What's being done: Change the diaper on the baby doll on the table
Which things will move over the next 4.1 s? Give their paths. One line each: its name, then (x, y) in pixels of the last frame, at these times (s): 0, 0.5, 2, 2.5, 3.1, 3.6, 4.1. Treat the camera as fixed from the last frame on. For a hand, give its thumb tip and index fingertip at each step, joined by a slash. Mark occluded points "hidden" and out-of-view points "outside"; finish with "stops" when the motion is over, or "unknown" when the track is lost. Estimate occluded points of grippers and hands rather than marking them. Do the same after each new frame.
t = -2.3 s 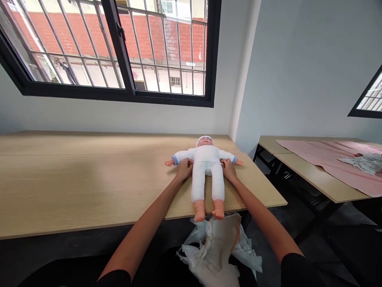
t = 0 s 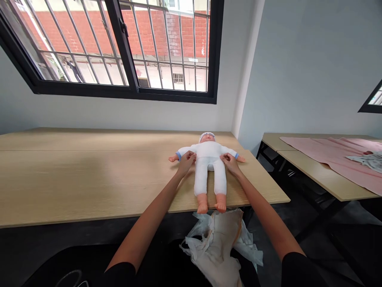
left hand: (198, 154)/(196, 158) (200, 157)/(198, 157) (197, 156)/(198, 158) (203, 158)/(203, 157) (203, 155)/(204, 158) (208, 158)/(208, 157) (206, 157)/(207, 159)
right hand: (221, 156)/(222, 158) (221, 158)/(221, 158) (221, 157)/(222, 158) (217, 159)/(216, 156) (218, 156)/(218, 158) (212, 156)/(212, 156) (213, 157)/(213, 158)

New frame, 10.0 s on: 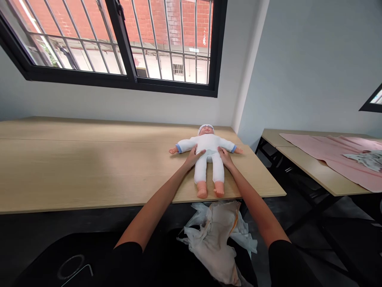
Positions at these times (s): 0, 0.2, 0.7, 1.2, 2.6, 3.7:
left hand: (205, 150)/(200, 145) (204, 148)/(201, 142) (206, 151)/(208, 148) (206, 149)/(209, 148) (205, 151)/(207, 151) (205, 152)/(206, 154)
right hand: (218, 146)/(216, 148) (218, 147)/(217, 145) (210, 150)/(209, 147) (211, 151)/(209, 148) (215, 147)/(212, 149) (217, 151)/(213, 151)

